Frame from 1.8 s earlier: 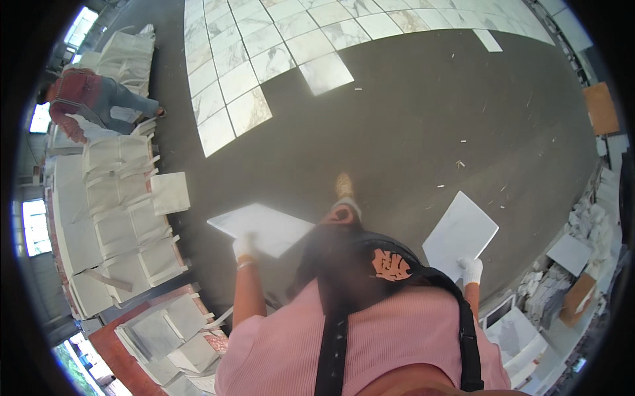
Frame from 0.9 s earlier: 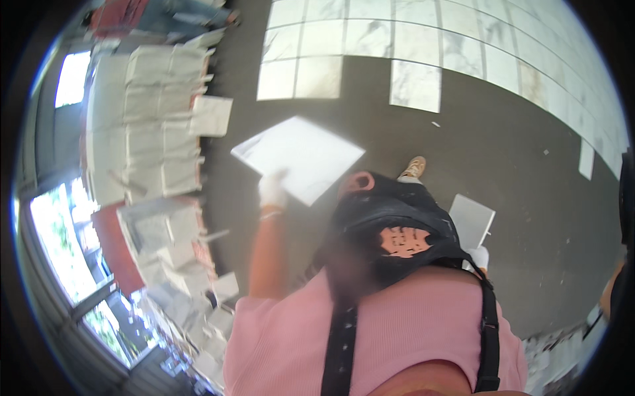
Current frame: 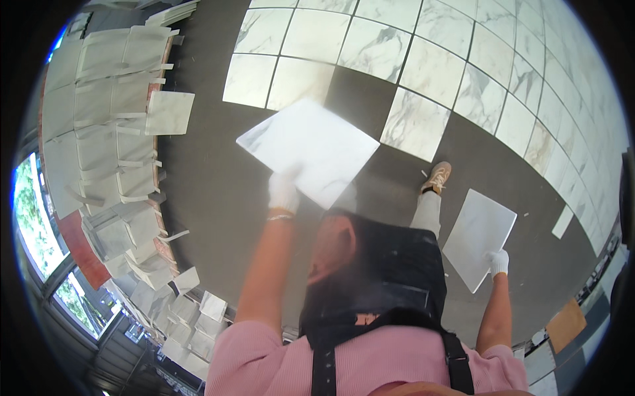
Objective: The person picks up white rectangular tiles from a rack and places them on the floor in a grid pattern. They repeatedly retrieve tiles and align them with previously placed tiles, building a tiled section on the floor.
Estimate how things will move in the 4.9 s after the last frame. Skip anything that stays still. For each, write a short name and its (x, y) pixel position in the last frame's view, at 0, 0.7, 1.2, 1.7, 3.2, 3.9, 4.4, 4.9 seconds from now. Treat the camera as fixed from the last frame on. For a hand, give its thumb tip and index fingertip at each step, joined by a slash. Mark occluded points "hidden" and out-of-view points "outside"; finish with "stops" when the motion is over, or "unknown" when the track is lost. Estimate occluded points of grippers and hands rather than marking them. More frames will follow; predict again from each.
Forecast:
white marble tile with grey veins: (308, 150) (356, 102) (357, 99) (359, 97) (358, 109) (358, 109) (357, 108) (359, 103)
plain white marble tile: (478, 238) (468, 190) (472, 188) (472, 187) (476, 186) (478, 187) (475, 188) (471, 187)
left hand: (298, 166)/(300, 161) (344, 112)/(341, 108) (348, 109)/(345, 107) (353, 109)/(350, 107) (358, 130)/(358, 134) (358, 136)/(357, 141) (358, 134)/(356, 141) (382, 156)/(380, 166)
right hand: (489, 252)/(488, 248) (473, 205)/(473, 205) (475, 208)/(476, 207) (475, 208)/(477, 206) (478, 209)/(480, 208) (479, 211)/(481, 210) (480, 211)/(481, 208) (474, 206)/(476, 205)

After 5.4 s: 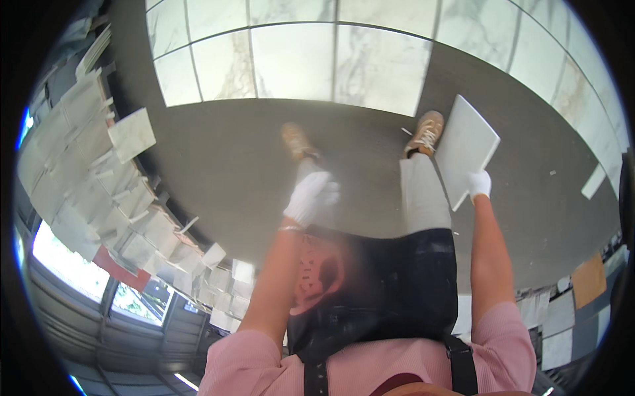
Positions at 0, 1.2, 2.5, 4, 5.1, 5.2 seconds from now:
plain white marble tile: (466, 148) (448, 205) (496, 206) (471, 101) (462, 94) (461, 93)
left hand: (326, 181)/(330, 182) (411, 231)/(417, 193) (419, 215)/(419, 189) (436, 105)/(433, 100) (412, 107)/(408, 105) (409, 116)/(405, 114)
right hand: (468, 172)/(469, 171) (480, 240)/(474, 221) (496, 207)/(486, 194) (452, 134)/(453, 125) (457, 126)/(449, 123) (457, 126)/(450, 124)

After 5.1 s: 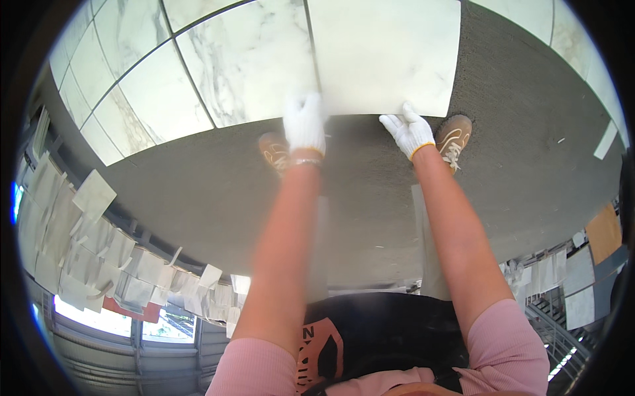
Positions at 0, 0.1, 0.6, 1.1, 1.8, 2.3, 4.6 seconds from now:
left hand: (318, 99)/(316, 96) (320, 112)/(318, 109) (325, 109)/(322, 102) (317, 119)/(312, 109) (264, 309)/(263, 301) (192, 333)/(189, 317) (330, 340)/(329, 341)
right hand: (407, 104)/(397, 101) (406, 104)/(398, 101) (400, 105)/(393, 108) (371, 132)/(368, 140) (440, 302)/(432, 295) (465, 351)/(466, 340) (478, 334)/(476, 327)

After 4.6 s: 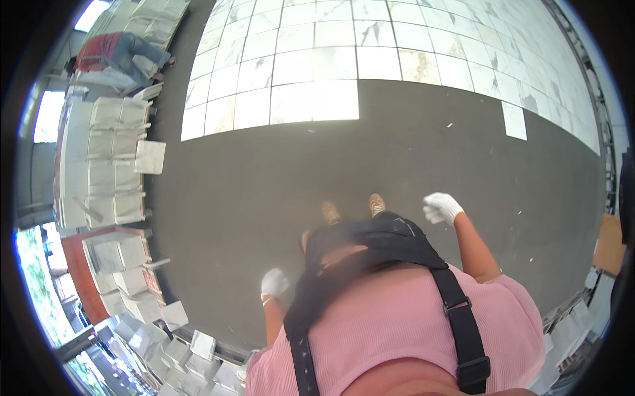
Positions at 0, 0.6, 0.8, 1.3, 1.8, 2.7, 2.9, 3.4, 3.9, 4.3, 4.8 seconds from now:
left hand: (284, 277)/(282, 279) (298, 282)/(296, 284) unknown
right hand: (428, 199)/(427, 202) (431, 202)/(430, 207) (431, 204)/(431, 210) (428, 191)/(429, 195) (408, 202)/(411, 208) (197, 339)/(195, 331) (183, 336)/(181, 328) (133, 363)/(128, 363) (144, 395)/outside outside (109, 376)/(108, 380)

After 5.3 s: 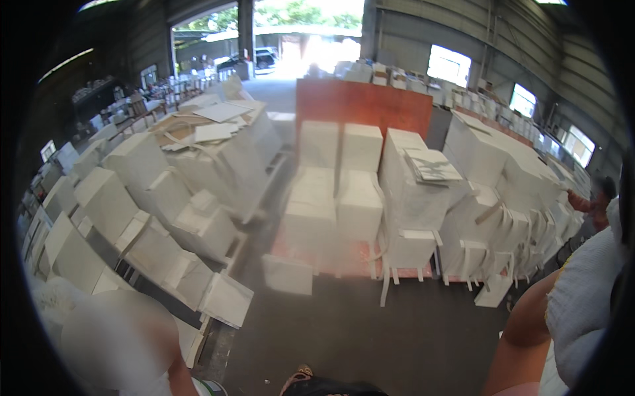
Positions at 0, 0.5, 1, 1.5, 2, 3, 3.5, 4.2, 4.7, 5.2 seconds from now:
white tile with faint streaks: (361, 153) (361, 153) (361, 153) (361, 153) (361, 153) (358, 152) (358, 151) (361, 152) (361, 180) (354, 166)
left hand: (151, 314)/(111, 247) (283, 215)/(284, 198) (280, 322)/(274, 325) (275, 288)/(274, 292) (289, 238)/(288, 242) (310, 254)/(306, 261) (307, 250)/(304, 257) (307, 248)/(304, 254) (305, 251)/(302, 257) (303, 263)/(300, 263)
right hand: (526, 288)/(538, 257) (494, 243)/(500, 231) (430, 299)/(432, 296) (401, 268)/(405, 270) (390, 236)/(394, 234) (364, 146)/(363, 140) (365, 146)/(363, 140) (365, 149)/(364, 143) (368, 168)/(369, 169) (367, 156)/(369, 157)

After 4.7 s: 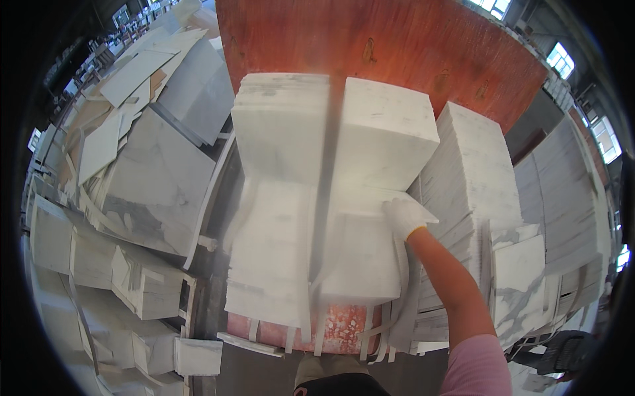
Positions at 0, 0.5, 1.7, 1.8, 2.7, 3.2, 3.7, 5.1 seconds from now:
white tile with faint streaks: (372, 243) (359, 231) (270, 290) stops
white square marble tile: (382, 158) (382, 158) (382, 158) (382, 158) (382, 158) (382, 158) (382, 158) (357, 233)
left hand: outside outside (268, 328)/(272, 330) (269, 329)/(272, 331) (259, 245)/(252, 236) (308, 100)/(297, 83) (309, 99)/(301, 83) (311, 104)/(301, 92)
right hand: (393, 213)/(393, 210) (398, 205)/(400, 204) (295, 271)/(295, 262) (295, 267)/(294, 260) (392, 188)/(396, 169) (406, 155)/(411, 125) (410, 156)/(407, 132) (388, 216)/(388, 212)

